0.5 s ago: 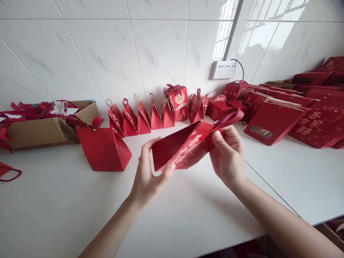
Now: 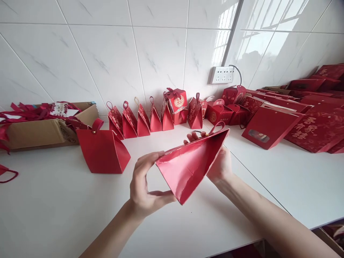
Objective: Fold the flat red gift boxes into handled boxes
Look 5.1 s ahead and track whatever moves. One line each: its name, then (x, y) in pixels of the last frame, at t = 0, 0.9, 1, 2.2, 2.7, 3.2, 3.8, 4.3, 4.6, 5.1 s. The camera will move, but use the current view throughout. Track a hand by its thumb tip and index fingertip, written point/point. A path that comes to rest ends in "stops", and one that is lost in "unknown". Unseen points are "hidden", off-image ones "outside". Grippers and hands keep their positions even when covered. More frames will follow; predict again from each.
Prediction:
red gift box with gold characters: (189, 163) (161, 146) (161, 146) (176, 153) (176, 180) (174, 187) stops
left hand: (185, 192)/(156, 155) (153, 151)/(153, 137) (150, 148)/(151, 136) (137, 168)/(141, 136) (163, 161)/(151, 149) (163, 164)/(170, 157) (165, 163)/(166, 151) (166, 164)/(173, 166) (167, 167)/(175, 166) (168, 167)/(175, 165)
right hand: (203, 139)/(204, 138) (186, 148)/(183, 144) (184, 150)/(184, 145) (204, 134)/(204, 136) (186, 156)/(192, 155) (187, 163)/(179, 167) (183, 164)/(182, 161) (181, 165)/(181, 167) stops

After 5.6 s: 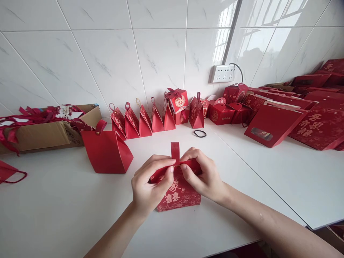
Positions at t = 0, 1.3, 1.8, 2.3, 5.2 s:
red gift box with gold characters: (178, 186) (178, 151) (174, 154) (180, 149) (96, 141)
plain red gift box with window: (106, 151) (106, 151) (106, 151) (106, 151) (154, 146)
left hand: (170, 165)/(176, 165) (179, 174)/(150, 143) (152, 146)/(161, 149) (167, 154)/(164, 149) (142, 149)/(141, 152)
right hand: (183, 165)/(183, 167) (198, 136)/(197, 135) (193, 132)/(201, 147) (197, 131)/(197, 138) (264, 170)/(277, 178)

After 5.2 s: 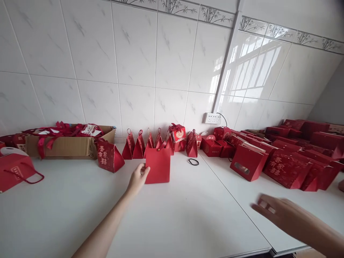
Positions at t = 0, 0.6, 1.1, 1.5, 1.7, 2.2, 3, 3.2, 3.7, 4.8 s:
plain red gift box with window: (158, 166) (169, 182) (180, 183) (175, 185) (176, 185) (171, 185) stops
left hand: (149, 166)/(147, 169) (159, 173)/(156, 165) (174, 195)/(177, 171) (162, 177)/(165, 175) (166, 179)/(172, 177) (163, 176)/(171, 171) (164, 176)/(172, 169) (164, 177)/(173, 170) (166, 180)/(172, 170) (166, 178)/(176, 170)
right hand: (239, 195)/(249, 203) (173, 159)/(173, 165) (179, 182)/(171, 160) (177, 173)/(174, 176) (177, 174)/(178, 177) (174, 179)/(172, 174) (176, 179)/(172, 177) (176, 179)/(175, 174) (175, 179)/(175, 182) (176, 178)/(175, 182)

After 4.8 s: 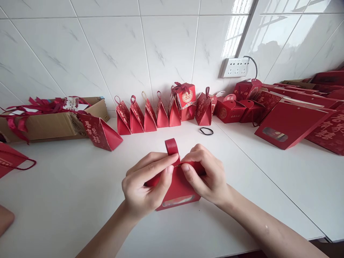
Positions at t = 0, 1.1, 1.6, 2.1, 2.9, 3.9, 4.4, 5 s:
plain red gift box with window: (177, 185) (177, 185) (177, 184) (183, 171) (208, 163) (212, 180) (215, 184) (180, 134)
left hand: (168, 164)/(184, 154) (169, 163)/(185, 154) (170, 163)/(185, 153) (169, 165)/(156, 129) (191, 187)/(164, 154) (195, 201)/(175, 143) (195, 212)/(176, 148) (166, 149)/(162, 139)
right hand: (184, 163)/(183, 171) (183, 162)/(184, 170) (183, 163)/(184, 170) (202, 141)/(197, 147) unknown

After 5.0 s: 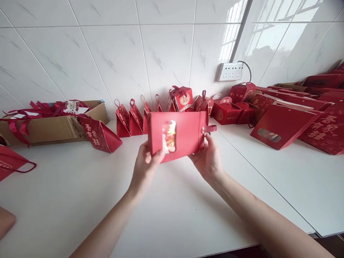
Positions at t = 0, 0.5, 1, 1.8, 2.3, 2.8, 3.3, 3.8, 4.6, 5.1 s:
plain red gift box with window: (177, 135) (176, 146) (176, 149) (189, 140) (193, 155) (178, 142) (179, 147) (198, 161) (183, 175) (182, 173)
left hand: (163, 150)/(160, 141) (156, 140)/(171, 152) (179, 162)/(182, 160) (183, 167)/(175, 145) (179, 172)/(169, 138) (170, 157)/(158, 135) (153, 141)/(160, 148) (171, 154)/(174, 162) (168, 161)/(166, 168) (168, 158)/(167, 165)
right hand: (202, 133)/(199, 138) (198, 136)/(198, 136) (193, 140)/(189, 141) (220, 118)/(212, 127) (205, 127)/(200, 131) (201, 129)/(195, 135) (201, 131)/(209, 140) (202, 130)/(201, 140) (197, 138)/(202, 153) (195, 136)/(202, 152)

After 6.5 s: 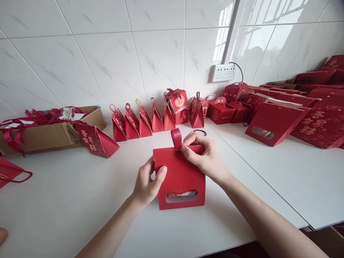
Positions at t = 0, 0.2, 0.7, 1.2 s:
plain red gift box with window: (181, 178) (180, 178) (170, 172) (175, 149)
left hand: (165, 165)/(164, 170) (165, 165)/(165, 169) (145, 146)/(152, 155) (167, 160)/(164, 154)
right hand: (181, 147)/(184, 153) (182, 144)/(184, 152) (181, 140)/(178, 147) (186, 135)/(182, 140)

